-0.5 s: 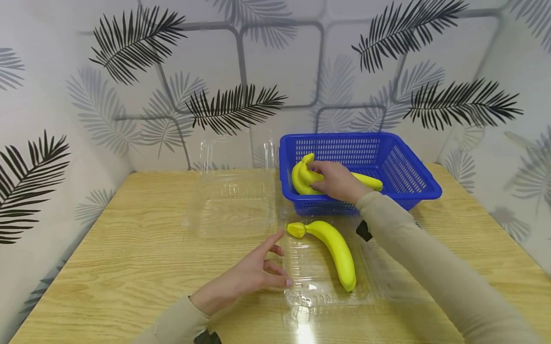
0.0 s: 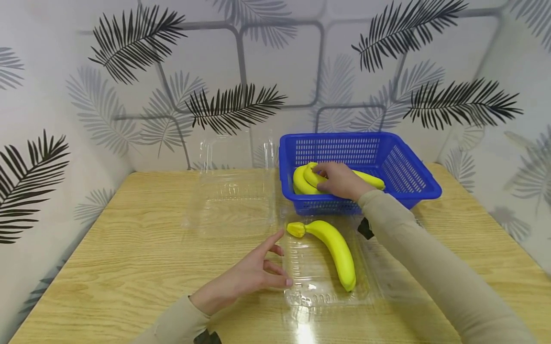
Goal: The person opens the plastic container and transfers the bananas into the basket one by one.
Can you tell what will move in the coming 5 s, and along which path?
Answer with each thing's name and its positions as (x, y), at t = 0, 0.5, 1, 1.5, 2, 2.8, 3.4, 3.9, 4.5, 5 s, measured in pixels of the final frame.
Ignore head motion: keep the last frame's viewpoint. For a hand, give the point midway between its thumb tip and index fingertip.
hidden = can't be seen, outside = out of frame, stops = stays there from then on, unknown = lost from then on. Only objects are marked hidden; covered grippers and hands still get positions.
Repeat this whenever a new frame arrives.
yellow banana: (313, 180) (320, 181) (324, 184) stops
yellow banana with a thick stem: (337, 245) (337, 245) (337, 245) (337, 245) (337, 245) (337, 238) (346, 217) (348, 173) (333, 159) (332, 171)
right hand: (314, 178) (316, 176) (318, 186) (321, 222) (322, 234) (325, 225) (336, 205) (340, 165) (324, 157) (324, 167)

